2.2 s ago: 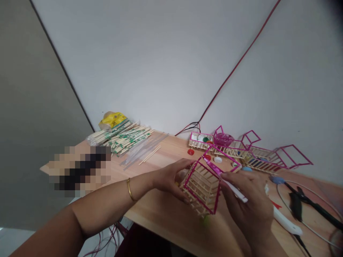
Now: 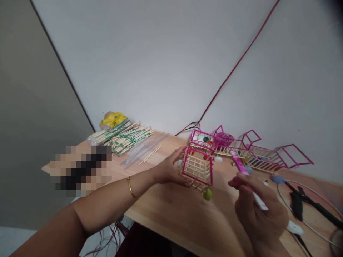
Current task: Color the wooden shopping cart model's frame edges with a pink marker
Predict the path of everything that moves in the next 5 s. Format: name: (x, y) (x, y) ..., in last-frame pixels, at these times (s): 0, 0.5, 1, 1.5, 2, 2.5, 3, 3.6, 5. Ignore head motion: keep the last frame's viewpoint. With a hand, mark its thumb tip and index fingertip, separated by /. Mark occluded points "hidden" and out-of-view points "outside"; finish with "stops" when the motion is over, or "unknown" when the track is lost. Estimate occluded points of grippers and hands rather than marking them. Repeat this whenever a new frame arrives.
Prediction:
wooden shopping cart model with pink edges: (197, 167) (194, 165) (194, 163) (194, 162) (190, 157) stops
pink and white marker: (249, 182) (264, 173) (251, 167) (243, 165) (250, 167) (243, 173) (226, 172) (230, 179) (228, 179)
left hand: (190, 193)/(189, 146) (181, 173)/(181, 144) (181, 167)/(180, 151) (192, 190)/(180, 146) (180, 167)/(179, 144) (178, 162)/(179, 143) (178, 167)/(177, 141) (181, 168)/(182, 145) (182, 167)/(181, 144)
right hand: (236, 184)/(235, 175) (254, 177)/(253, 167) (242, 171)/(241, 160) (235, 168)/(233, 158) (246, 170)/(242, 159) (250, 171)/(239, 169) (228, 173)/(222, 169) (231, 180)/(224, 175) (230, 183)/(224, 177)

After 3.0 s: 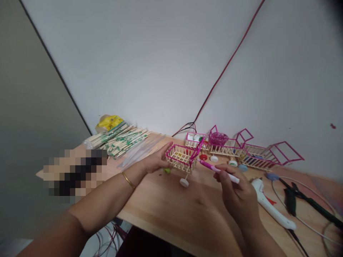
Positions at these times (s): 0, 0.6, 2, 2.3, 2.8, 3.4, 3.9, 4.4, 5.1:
pink and white marker: (219, 171) (222, 178) (220, 178) (218, 177) (214, 177) (213, 179) (213, 178) (215, 177) (205, 180)
left hand: (173, 168)/(173, 142) (176, 168)/(178, 146) (177, 167)/(177, 145) (178, 166)/(175, 143) (180, 168)/(177, 148) (181, 167)/(176, 148) (181, 168)/(176, 148) (182, 168)/(176, 148) (184, 170)/(175, 149)
right hand: (220, 171)/(215, 168) (223, 179)/(216, 174) (222, 181)/(216, 176) (219, 180)/(213, 175) (214, 179)/(209, 175) (212, 181)/(208, 179) (211, 180)/(207, 177) (212, 180)/(209, 176) (204, 182)/(201, 179)

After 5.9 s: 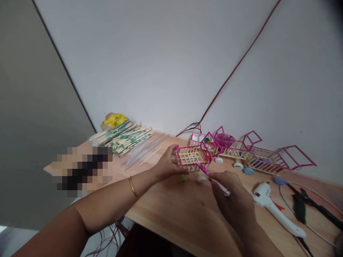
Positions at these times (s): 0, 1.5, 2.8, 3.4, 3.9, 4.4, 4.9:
pink and white marker: (213, 179) (220, 179) (210, 181) (217, 179) (213, 182) (215, 177) (222, 176)
left hand: (191, 175)/(180, 148) (191, 174)/(181, 150) (192, 174)/(181, 150) (192, 176)/(181, 150) (191, 177)/(180, 149) (190, 177)/(178, 146) (190, 170)/(183, 157)
right hand: (211, 181)/(208, 178) (217, 179)/(214, 176) (212, 182)/(208, 179) (215, 180)/(211, 178) (211, 183)/(208, 180) (215, 178)/(212, 174) (221, 176)/(218, 172)

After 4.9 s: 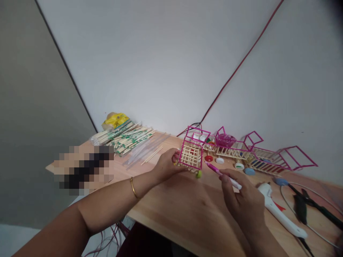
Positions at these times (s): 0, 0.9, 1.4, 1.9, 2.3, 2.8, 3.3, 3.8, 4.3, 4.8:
wooden shopping cart model with pink edges: (191, 155) (192, 155) (192, 155) (192, 155) (192, 156) (195, 158) (202, 166) stops
pink and white marker: (223, 176) (206, 182) (218, 180) (201, 181) (215, 181) (207, 184) (212, 176) (209, 180) (208, 184) (211, 181)
left hand: (191, 170)/(184, 157) (193, 171)/(184, 158) (192, 170)/(183, 157) (194, 170)/(184, 158) (193, 171)/(184, 159) (196, 175)/(187, 160) (200, 185)/(193, 165) stops
right hand: (222, 176)/(220, 172) (205, 183)/(201, 180) (216, 179)/(212, 177) (201, 184)/(197, 180) (214, 180)/(211, 180) (208, 186)/(204, 181) (212, 180)/(208, 173) (209, 182)/(206, 178) stops

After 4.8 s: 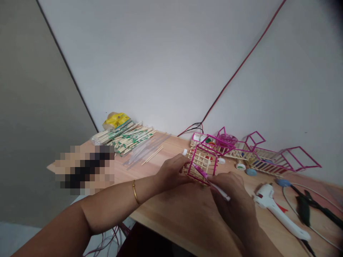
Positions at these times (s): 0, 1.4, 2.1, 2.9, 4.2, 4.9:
wooden shopping cart model with pink edges: (202, 165) (205, 170) (206, 172) (206, 172) (206, 170) (207, 177)
pink and white marker: (212, 182) (214, 184) (218, 180) (217, 182) (215, 191) (226, 178)
left hand: (200, 183)/(193, 165) (202, 187)/(198, 168) (201, 189)/(198, 168) (201, 188)/(197, 168) (201, 190)/(196, 167) (200, 196)/(197, 172)
right hand: (212, 185)/(207, 181) (215, 185)/(211, 181) (217, 183)/(214, 178) (217, 184)/(212, 179) (216, 189)/(210, 188) (224, 180)/(220, 174)

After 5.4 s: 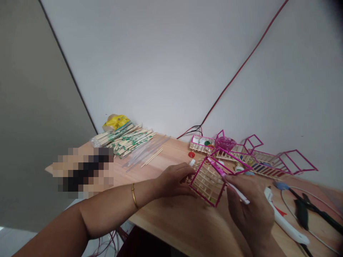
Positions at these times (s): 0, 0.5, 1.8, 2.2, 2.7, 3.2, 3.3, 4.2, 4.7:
wooden shopping cart model with pink edges: (207, 182) (207, 181) (201, 188) (203, 188) (203, 188) (203, 184) stops
pink and white marker: (229, 181) (228, 180) (212, 184) (212, 185) (215, 187) (215, 195) (216, 196) (217, 201) (217, 196)
left hand: (200, 200)/(198, 175) (200, 201)/(196, 176) (187, 219)/(195, 154) (191, 215)/(201, 161) (191, 213)/(202, 163) (192, 212)/(201, 163) stops
right hand: (227, 185)/(224, 179) (225, 184)/(222, 177) (212, 189)/(209, 181) (211, 188)/(208, 182) (214, 189)/(211, 184) (214, 193)/(210, 191) (214, 194)/(211, 192) (215, 197)/(210, 197) (217, 194)/(212, 191)

